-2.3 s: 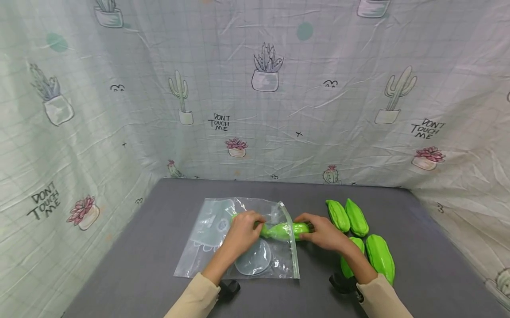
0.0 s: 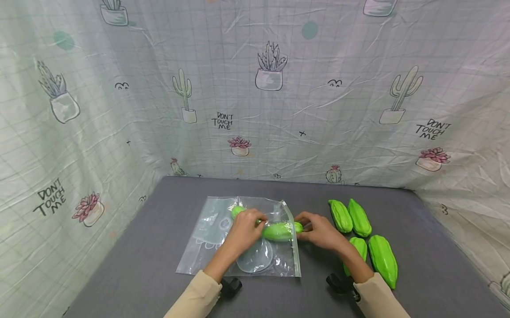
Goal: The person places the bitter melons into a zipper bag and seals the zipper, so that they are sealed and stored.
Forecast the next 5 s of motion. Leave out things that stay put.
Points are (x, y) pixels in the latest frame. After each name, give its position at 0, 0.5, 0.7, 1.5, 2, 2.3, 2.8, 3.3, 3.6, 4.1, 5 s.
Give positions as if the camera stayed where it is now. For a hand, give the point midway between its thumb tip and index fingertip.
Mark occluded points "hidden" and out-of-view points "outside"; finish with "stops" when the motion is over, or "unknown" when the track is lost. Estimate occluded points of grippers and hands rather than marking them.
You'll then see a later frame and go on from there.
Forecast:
right hand: (293, 230) (293, 229) (293, 228) (291, 229) (294, 226) (303, 219) (322, 211) (343, 209) (353, 211) (362, 214) (365, 216)

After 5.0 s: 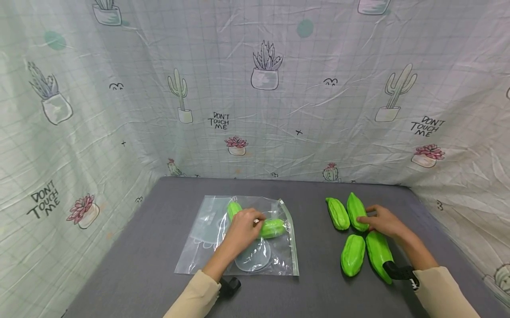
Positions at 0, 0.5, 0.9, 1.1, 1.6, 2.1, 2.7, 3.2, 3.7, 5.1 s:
green bitter melon: (357, 212) (359, 206) (360, 204) (355, 206) (341, 212) (327, 219) (313, 222) (307, 223) (306, 222) (301, 226)
right hand: (362, 214) (364, 209) (364, 207) (360, 208) (345, 214) (332, 221) (315, 223) (310, 223) (309, 223) (304, 227)

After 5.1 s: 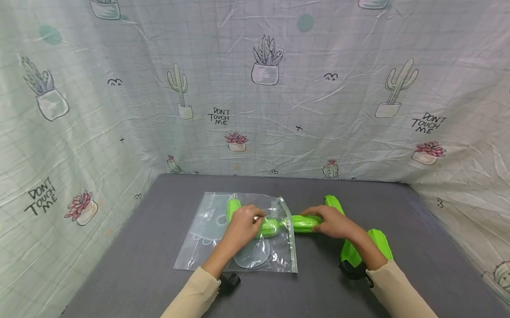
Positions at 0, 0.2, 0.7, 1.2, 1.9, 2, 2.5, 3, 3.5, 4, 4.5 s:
green bitter melon: (302, 223) (299, 223) (293, 223) (291, 223) (293, 224) (293, 224) (294, 224) (293, 224) (293, 224) (292, 226) (286, 227)

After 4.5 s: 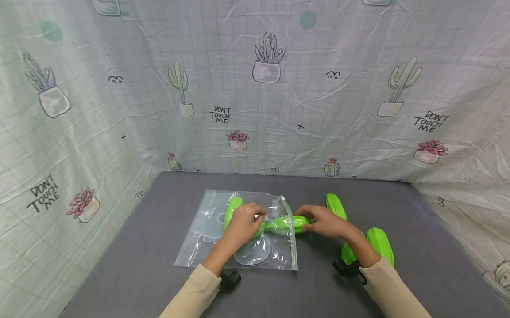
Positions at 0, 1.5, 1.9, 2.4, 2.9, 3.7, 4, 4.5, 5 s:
green bitter melon: (287, 225) (280, 225) (278, 224) (275, 222) (272, 221) (268, 218) stops
right hand: (297, 223) (290, 223) (290, 222) (292, 221) (288, 222) (283, 220) (295, 214) (336, 196) (344, 206)

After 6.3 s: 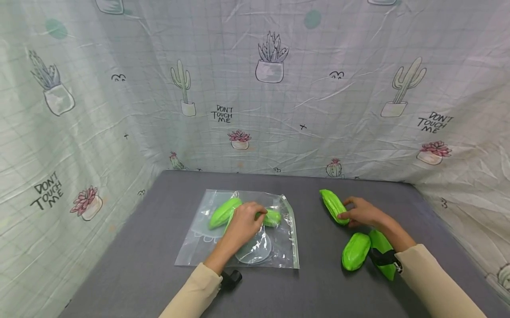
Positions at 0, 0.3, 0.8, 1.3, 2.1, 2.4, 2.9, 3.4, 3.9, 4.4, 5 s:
green bitter melon: (335, 206) (331, 205) (318, 212) (309, 220) (305, 221) (303, 221) (299, 221) (291, 223) (289, 226) (290, 229) (285, 231)
right hand: (340, 211) (337, 209) (325, 215) (314, 223) (309, 223) (307, 223) (304, 222) (300, 223) (299, 225) (301, 227) (300, 231)

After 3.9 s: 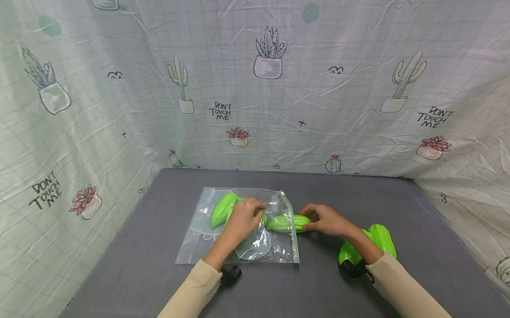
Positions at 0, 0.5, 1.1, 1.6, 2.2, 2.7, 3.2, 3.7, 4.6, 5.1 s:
green bitter melon: (288, 223) (289, 226) (284, 228) (279, 230) (269, 233) stops
large green bitter melon: (382, 241) (382, 241) (382, 241) (382, 241) (382, 241) (382, 241) (382, 241) (382, 241) (382, 241) (397, 252)
right hand: (299, 222) (301, 224) (299, 228) (298, 229) (295, 231) (309, 223) (339, 212) (362, 212) (379, 232) (386, 239)

